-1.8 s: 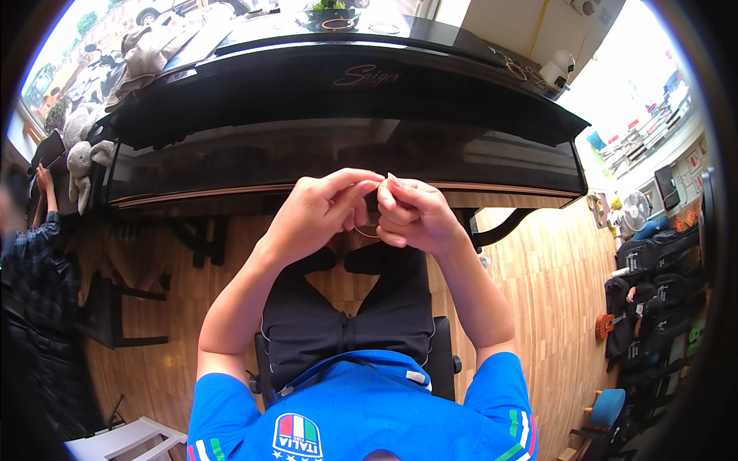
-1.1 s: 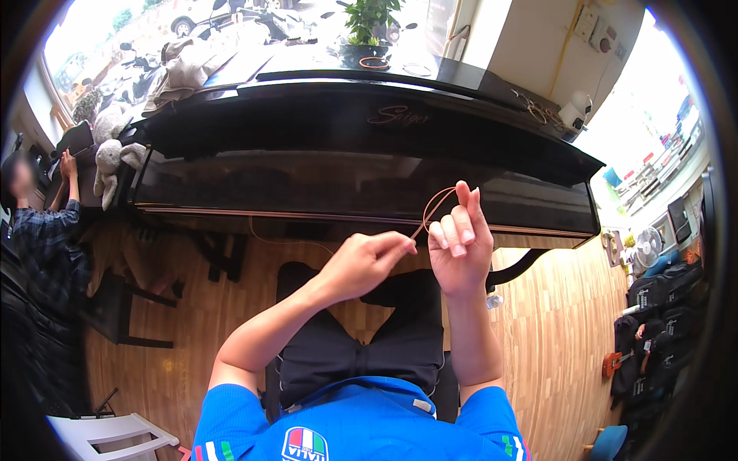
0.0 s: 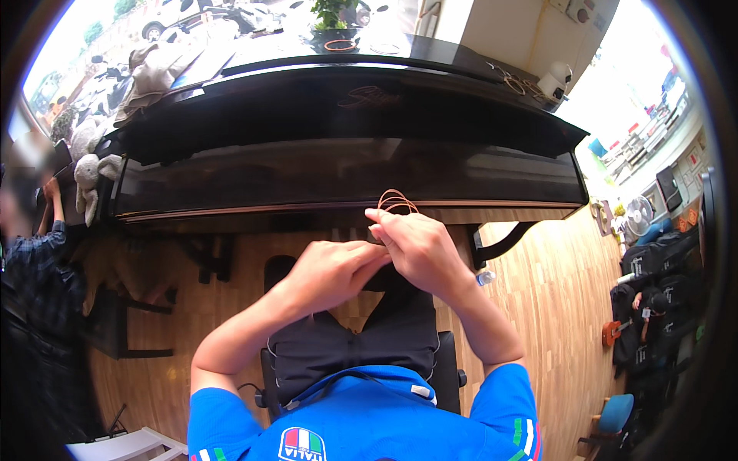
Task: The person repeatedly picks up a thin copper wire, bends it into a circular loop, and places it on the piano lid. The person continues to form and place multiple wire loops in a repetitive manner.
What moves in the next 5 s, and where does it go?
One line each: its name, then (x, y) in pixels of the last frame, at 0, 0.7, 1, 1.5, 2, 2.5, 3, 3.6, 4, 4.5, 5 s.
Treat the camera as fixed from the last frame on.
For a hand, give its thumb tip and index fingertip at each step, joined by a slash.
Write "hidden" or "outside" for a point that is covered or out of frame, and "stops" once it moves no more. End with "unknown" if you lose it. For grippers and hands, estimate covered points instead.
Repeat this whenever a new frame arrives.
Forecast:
thin copper wire coil: (397, 207) (360, 135) (365, 147) (365, 145) (363, 151) (366, 142) (359, 145) stops
left hand: (380, 262)/(382, 254) (349, 114)/(356, 137) (345, 122)/(361, 139) (349, 127)/(359, 138) (353, 131)/(361, 144) (355, 134)/(364, 143) (340, 126)/(351, 137) (347, 128)/(356, 138) (340, 129)/(351, 138) (341, 130)/(353, 138) (347, 131)/(357, 137)
right hand: (381, 236)/(376, 220) (374, 116)/(359, 129) (373, 125)/(361, 139) (388, 123)/(359, 138) (373, 139)/(364, 137) (378, 136)/(379, 126) (373, 146)/(360, 141) (372, 159)/(367, 151) stops

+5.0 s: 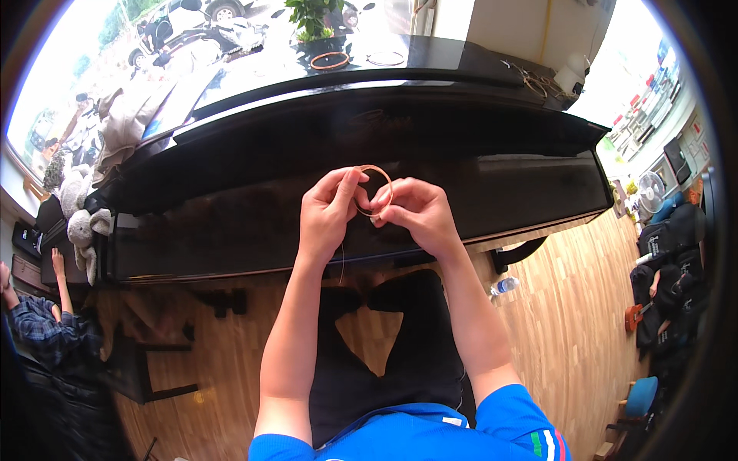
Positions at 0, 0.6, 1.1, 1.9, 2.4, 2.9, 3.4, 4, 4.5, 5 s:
thin copper wire coil: (371, 190) (375, 182) (412, 153) (398, 167) (373, 196) (383, 184) (363, 191) (373, 177) (416, 157) (396, 179)
left hand: (353, 174)/(366, 178) (353, 173)/(365, 176) (355, 175)/(372, 182) (358, 173)/(350, 163) (344, 171)/(348, 163) (355, 181)/(358, 174) (309, 167)/(315, 158) (382, 204)/(372, 175) (389, 219)/(396, 203) (357, 177)/(368, 167)
right hand: (383, 212)/(382, 197) (389, 182)/(393, 180) (435, 161)/(423, 164) (425, 169)/(415, 175) (392, 187)/(387, 194) (396, 183)/(392, 189) (384, 189)/(384, 199) (395, 180)/(393, 188) (434, 161)/(422, 167) (405, 174)/(402, 185)

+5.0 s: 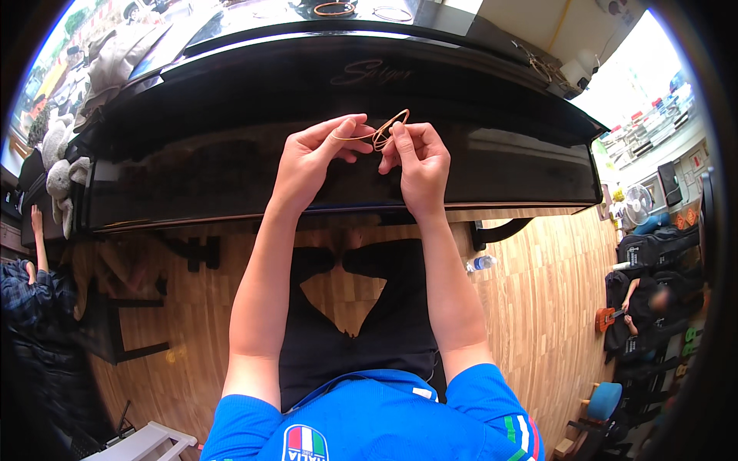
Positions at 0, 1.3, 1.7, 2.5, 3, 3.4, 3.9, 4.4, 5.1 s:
thin copper wire coil: (389, 130) (388, 121) (371, 127) (340, 104) (364, 130) (362, 132) (372, 139) stops
left hand: (348, 122)/(360, 115) (385, 179)/(381, 128) (356, 130)/(367, 128) (316, 104)/(337, 106) (343, 117)/(355, 108) (345, 118)/(358, 108) (358, 128)/(367, 118) (357, 128)/(368, 119) (363, 133)/(372, 121)
right hand: (398, 126)/(394, 137) (406, 126)/(401, 136) (391, 129)/(388, 140) (401, 132)/(395, 113) (401, 126)/(397, 118) (384, 133)/(378, 122) (382, 135)/(385, 116) (405, 125)/(402, 115) (395, 129)/(392, 119)

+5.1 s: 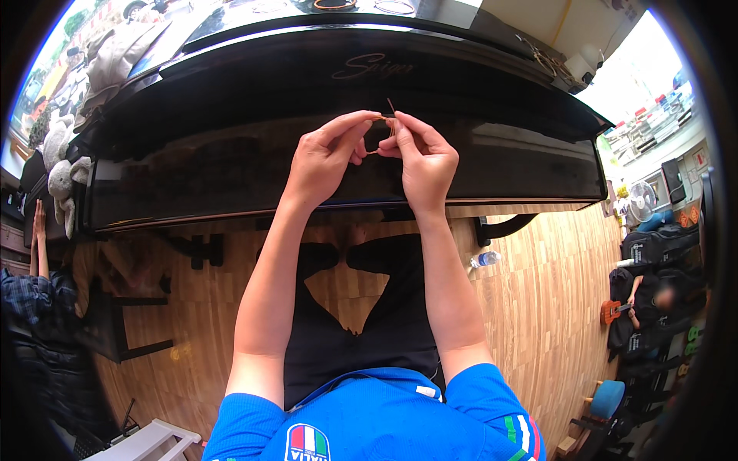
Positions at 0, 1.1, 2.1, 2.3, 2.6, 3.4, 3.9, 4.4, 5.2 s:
thin copper wire coil: (376, 134) (371, 142) (381, 133) (385, 134) (375, 128) (212, 26) (223, 22) stops
left hand: (365, 127)/(375, 115) (365, 124)/(370, 130) (364, 127)/(367, 125) (368, 130)/(368, 129) (359, 123)/(361, 116) (204, 15)/(199, 19) (252, 20)/(249, 34) (353, 99)/(344, 103) (357, 108)/(353, 100)
right hand: (398, 123)/(395, 113) (391, 124)/(387, 122) (406, 119)/(397, 121) (410, 117)/(398, 121) (421, 117)/(410, 106) (396, 120)/(388, 117) (399, 121)/(391, 119) (364, 113)/(367, 111) (369, 113)/(370, 100)

